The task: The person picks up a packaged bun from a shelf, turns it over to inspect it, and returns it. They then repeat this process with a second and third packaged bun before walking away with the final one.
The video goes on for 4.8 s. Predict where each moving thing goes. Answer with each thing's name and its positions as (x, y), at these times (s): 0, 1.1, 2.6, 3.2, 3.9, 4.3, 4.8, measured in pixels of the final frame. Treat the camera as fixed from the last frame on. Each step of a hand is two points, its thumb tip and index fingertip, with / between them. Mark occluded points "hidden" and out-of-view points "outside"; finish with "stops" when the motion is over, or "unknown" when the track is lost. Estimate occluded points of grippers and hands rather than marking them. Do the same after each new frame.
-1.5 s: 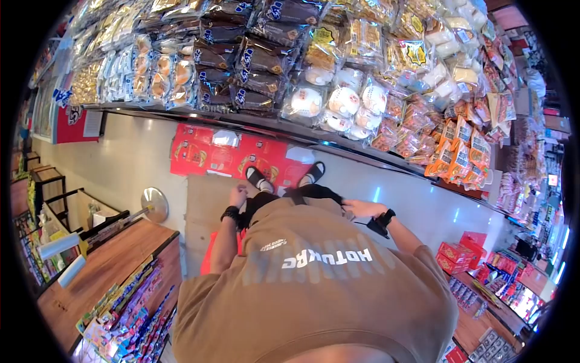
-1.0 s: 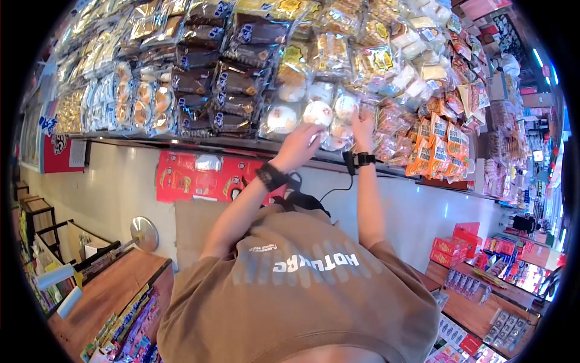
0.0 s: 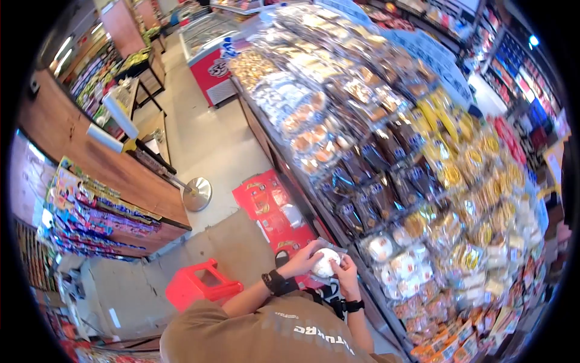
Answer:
white bun in clear wrapper: (325, 262) (220, 190) (190, 102) (183, 96) (192, 69) (201, 53) (204, 43)
left hand: (322, 252)/(327, 242) (207, 190)/(199, 180) (177, 98)/(182, 98) (172, 92)/(176, 93) (185, 66)/(185, 66) (195, 51)/(196, 50) (202, 42)/(202, 40)
right hand: (331, 259)/(334, 251) (210, 166)/(208, 170) (194, 88)/(194, 91) (188, 84)/(187, 87) (198, 64)/(198, 66) (205, 48)/(206, 50) (206, 42)/(208, 44)

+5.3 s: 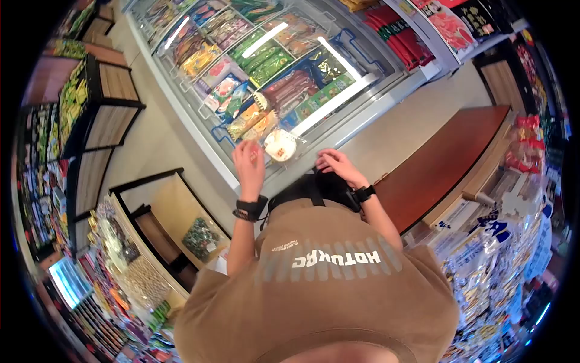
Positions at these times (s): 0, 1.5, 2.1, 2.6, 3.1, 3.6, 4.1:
left hand: (261, 147)/(255, 138) (323, 317)/(330, 317) (337, 338)/(338, 337) (375, 350)/(377, 350) (384, 352)/(384, 352) (404, 358)/(404, 358) (411, 355)/(411, 355)
right hand: (324, 153)/(318, 152) (329, 311)/(332, 308) (335, 344)/(335, 339) (365, 351)/(364, 347) (381, 352)/(382, 349) (397, 356)/(398, 354) (405, 357)/(407, 354)

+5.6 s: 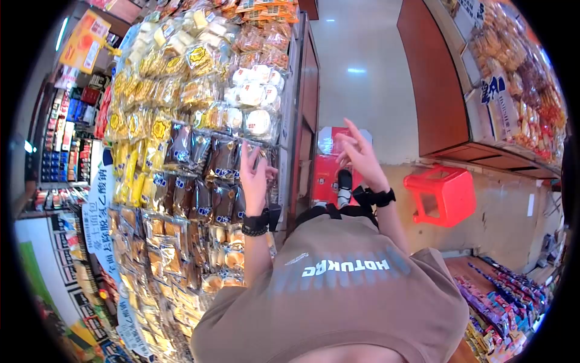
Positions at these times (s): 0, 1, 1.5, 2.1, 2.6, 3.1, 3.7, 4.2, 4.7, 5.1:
white bun in clear wrapper: (258, 123) (257, 122) (256, 121) (255, 111) (264, 100) (291, 113) (340, 159) (389, 228) (379, 278) (350, 317)
left hand: (263, 158)/(245, 141) (265, 130)/(251, 129) (264, 131)/(251, 127) (251, 116)/(245, 110) (263, 97)/(245, 104) (277, 135)/(278, 132) (335, 182)/(338, 179) (390, 248)/(387, 245) (386, 291)/(386, 288) (360, 327)/(364, 321)
right hand: (345, 141)/(346, 119) (271, 106)/(263, 99) (264, 107)/(260, 107) (265, 102)/(260, 106) (267, 94)/(268, 101) (279, 97)/(283, 104) (324, 151)/(327, 152) (373, 230)/(374, 221) (361, 286)/(360, 279) (330, 324)/(333, 316)

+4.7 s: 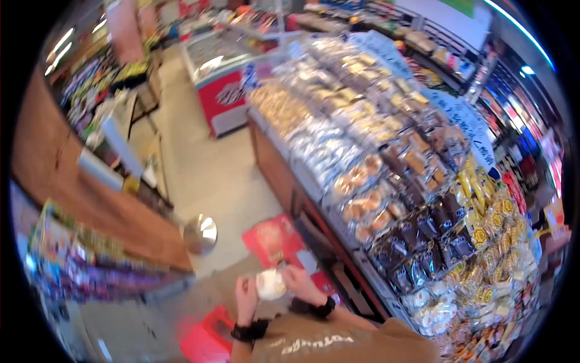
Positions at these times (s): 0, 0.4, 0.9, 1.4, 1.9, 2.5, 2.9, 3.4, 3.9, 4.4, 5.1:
white bun in clear wrapper: (270, 285) (265, 230) (241, 195) (193, 151) (186, 131) (189, 94) (195, 84) (202, 66) (215, 58) (224, 54) (223, 62)
left hand: (252, 277)/(253, 279) (244, 227)/(245, 235) (225, 198)/(227, 202) (186, 156)/(188, 159) (179, 139)/(181, 142) (180, 100)/(181, 101) (189, 89)/(189, 90) (200, 68)/(200, 70) (211, 59)/(212, 58) (221, 55)/(221, 54) (217, 62)/(216, 59)
right hand: (282, 270)/(285, 273) (277, 217)/(278, 224) (253, 188)/(254, 191) (207, 147)/(207, 154) (197, 129)/(198, 134) (195, 94)/(195, 98) (203, 85)/(203, 88) (212, 71)/(210, 74) (222, 61)/(222, 63) (229, 60)/(229, 61) (228, 65)/(229, 68)

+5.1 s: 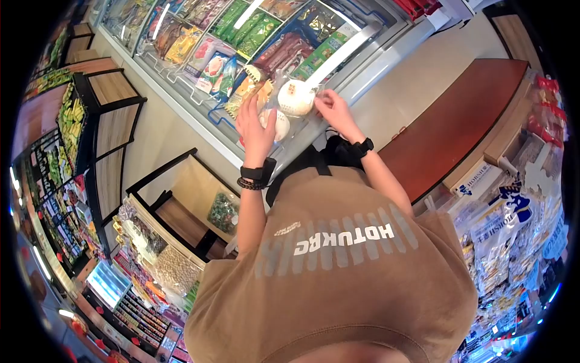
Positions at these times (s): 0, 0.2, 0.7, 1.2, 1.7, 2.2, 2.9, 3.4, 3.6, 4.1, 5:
left hand: (274, 109)/(256, 91) (278, 120)/(260, 100) (264, 126)/(246, 105) (319, 204)/(324, 193) (351, 308)/(357, 309) (377, 308)/(380, 306) (410, 313)/(411, 311) (415, 328)/(415, 328) (415, 330)/(415, 330) (428, 329)/(428, 328) (452, 323)/(452, 322)
right hand: (315, 99)/(316, 94) (311, 99)/(315, 92) (320, 126)/(328, 116) (345, 204)/(347, 199) (355, 287)/(357, 283) (371, 303)/(373, 300) (405, 314)/(407, 311) (409, 325)/(409, 323) (411, 329)/(412, 327) (423, 326)/(424, 325) (444, 323)/(444, 321)

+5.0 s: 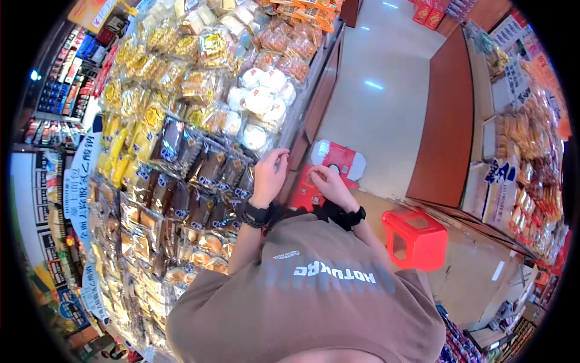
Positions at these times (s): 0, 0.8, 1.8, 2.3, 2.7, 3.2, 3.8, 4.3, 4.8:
white bun in clear wrapper: (259, 101) (259, 101) (280, 88) (307, 100) (318, 149) (340, 252) (314, 307) (287, 338) outside
left hand: (285, 154)/(286, 150) (255, 88)/(246, 80) (252, 73)/(257, 76) (288, 89)/(298, 88) (300, 171)/(319, 164) (351, 298)/(352, 280) (320, 344)/(326, 334) outside/(295, 361) outside
right hand: (312, 172)/(310, 173) (272, 104)/(271, 108) (280, 61)/(279, 69) (300, 69)/(297, 78) (295, 126)/(300, 137) (321, 272)/(330, 265) (288, 323)/(296, 317) (262, 355)/(269, 350) outside

